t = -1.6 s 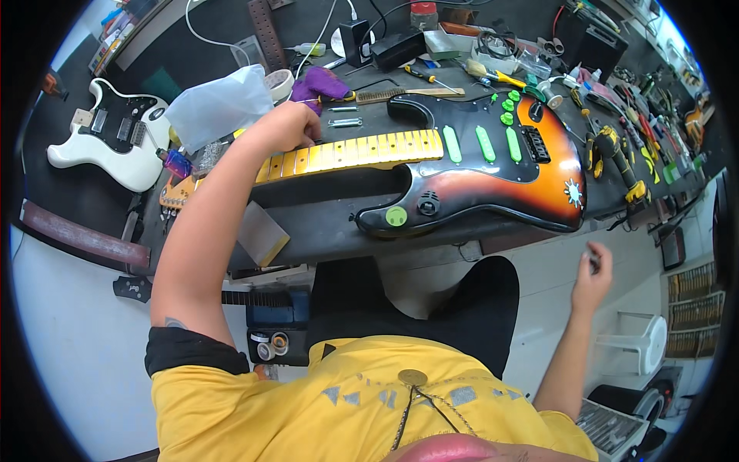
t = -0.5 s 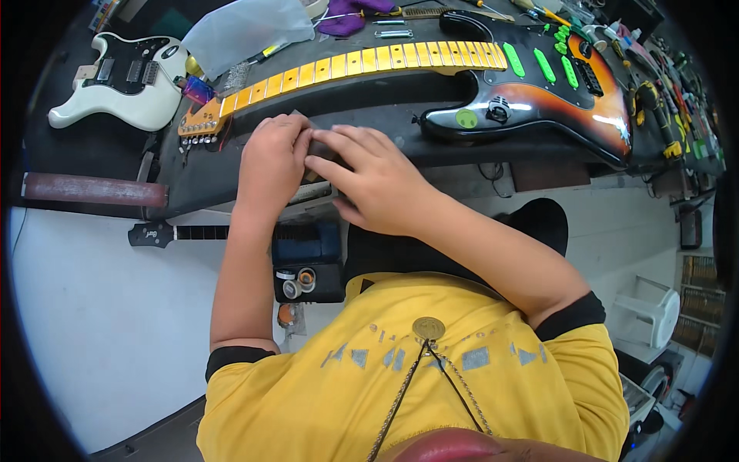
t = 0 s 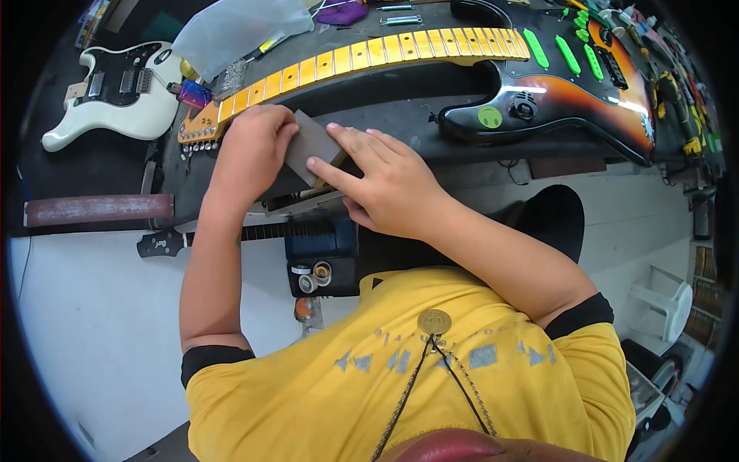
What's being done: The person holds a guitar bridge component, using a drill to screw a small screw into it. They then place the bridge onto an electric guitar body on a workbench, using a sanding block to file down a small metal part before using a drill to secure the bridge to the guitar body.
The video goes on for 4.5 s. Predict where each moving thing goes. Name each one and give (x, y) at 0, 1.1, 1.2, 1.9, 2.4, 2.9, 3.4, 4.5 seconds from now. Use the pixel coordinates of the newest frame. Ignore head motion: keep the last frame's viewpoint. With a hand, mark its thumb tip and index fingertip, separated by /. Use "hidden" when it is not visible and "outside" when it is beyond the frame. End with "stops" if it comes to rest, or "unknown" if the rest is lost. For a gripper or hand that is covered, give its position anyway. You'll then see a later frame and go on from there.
left hand: (299, 133)/(295, 129) (298, 120)/(280, 129) (298, 118)/(281, 126) (306, 133)/(293, 132) (301, 131)/(299, 127) (309, 138)/(307, 137) (259, 112)/(273, 138) (284, 149)/(280, 146)
right hand: (357, 195)/(314, 163) (360, 201)/(317, 167) (360, 199)/(317, 164) (361, 199)/(316, 166) (362, 196)/(317, 163) (363, 196)/(318, 164) (363, 198)/(316, 164) (359, 200)/(332, 151)

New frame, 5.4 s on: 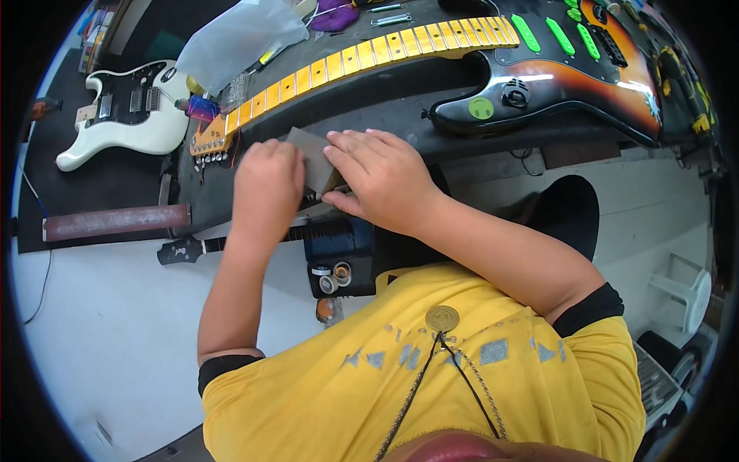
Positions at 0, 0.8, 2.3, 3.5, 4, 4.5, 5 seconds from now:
grey sanding block: (313, 161) (317, 160) (324, 136) stops
small metal screw: hidden hidden (301, 164) (597, 34) stops
left hand: (307, 159)/(300, 164) (305, 153)/(296, 159) (292, 167)/(292, 164) (594, 36)/(591, 30) stops
right hand: (338, 195)/(335, 151) (337, 195)/(334, 150) (539, 190)/(540, 156) unknown

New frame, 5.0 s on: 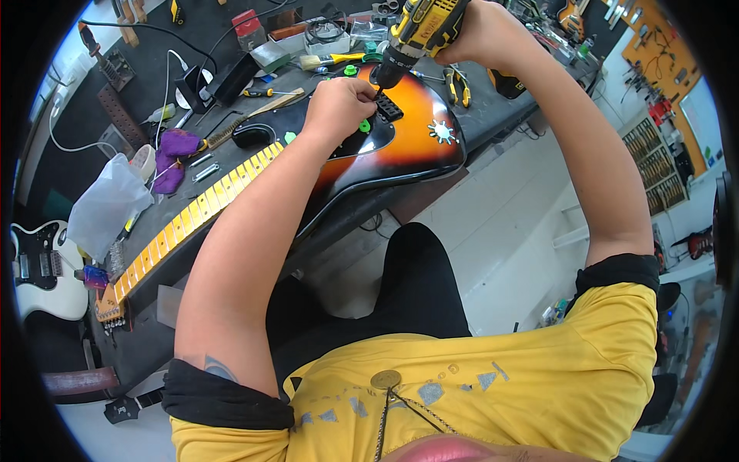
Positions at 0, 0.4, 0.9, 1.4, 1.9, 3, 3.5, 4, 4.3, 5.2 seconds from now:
yellow and black cordless drill: (453, 31) (439, 30) (425, 32) (415, 46) (411, 50) (516, 76) (508, 79) (506, 76) (493, 86) (493, 86)
left hand: (370, 106)/(372, 94) (371, 106)/(372, 95) (367, 102)/(368, 91) (353, 92)/(363, 89) (354, 93)/(364, 91) (240, 365)/outside (274, 335)/(433, 363) (172, 197)/(171, 188) (188, 214)/(186, 204) (174, 215)/(173, 206)
right hand: (446, 60)/(454, 33) (447, 54)/(454, 31) (441, 49)/(449, 31) (438, 51)/(445, 34) (432, 54)/(440, 34) (499, 61)/(504, 69) (495, 68)/(495, 73) (504, 71)/(518, 72) (494, 141)/(496, 138) (322, 280)/(323, 273)

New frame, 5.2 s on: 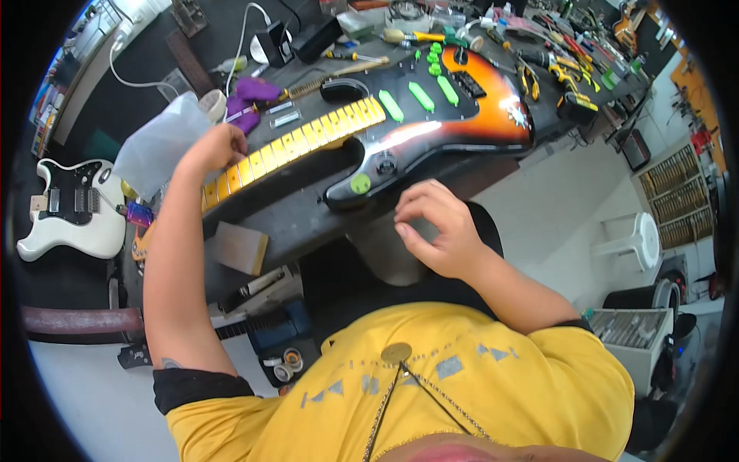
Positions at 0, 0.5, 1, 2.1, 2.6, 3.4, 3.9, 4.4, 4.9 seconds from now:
small metal screw: hidden (209, 164) (205, 236) hidden hidden hidden hidden hidden hidden
left hand: (240, 159)/(241, 150) (211, 166)/(213, 152) (189, 233)/(203, 233) (228, 245)/(220, 249) (233, 252)/(230, 249) (229, 248)/(223, 250) (241, 248)/(231, 257) (234, 245)/(226, 252) (235, 252)/(229, 251)
right hand: (406, 228)/(410, 221) (362, 276)/(364, 270) (261, 272)/(254, 231) stops

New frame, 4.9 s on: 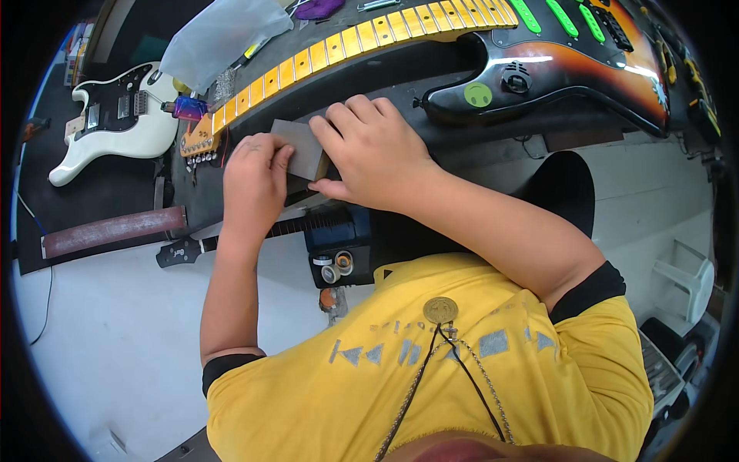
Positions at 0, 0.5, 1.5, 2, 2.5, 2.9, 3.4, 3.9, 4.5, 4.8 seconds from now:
left hand: (293, 154)/(286, 153) (300, 157)/(296, 156) (291, 145)/(283, 163) (300, 142)/(287, 157) (302, 139)/(285, 163) (298, 138)/(283, 163) (314, 148)/(296, 163) (237, 147)/(244, 184) (302, 153)/(293, 171) (305, 149)/(292, 165)

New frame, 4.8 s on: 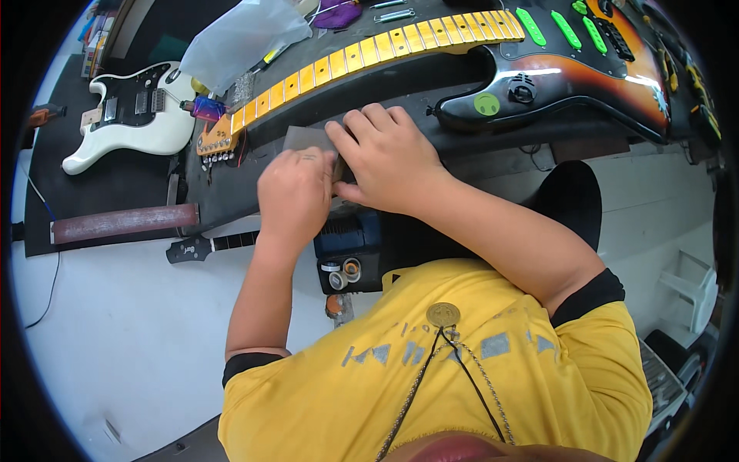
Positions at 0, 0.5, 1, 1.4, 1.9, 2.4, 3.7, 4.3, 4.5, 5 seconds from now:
small metal screw: hidden (259, 163) hidden hidden hidden hidden (467, 311) (640, 68) (628, 39) (609, 38)
left hand: (323, 150)/(310, 165) (251, 156)/(267, 158) (296, 156)/(297, 150) (306, 151)/(298, 158) (312, 148)/(302, 156) (319, 154)/(308, 162) (460, 289)/(470, 305) (517, 208)/(519, 187) (447, 139)/(444, 136) (432, 141)/(430, 141)
right hand: (341, 183)/(341, 127) (341, 181)/(343, 127) (342, 183)/(341, 128) (341, 181)/(340, 128) (343, 182)/(341, 128) (341, 182)/(341, 129) (496, 271)/(493, 251) (642, 91)/(644, 80) (632, 45)/(633, 38) (616, 40)/(619, 36)

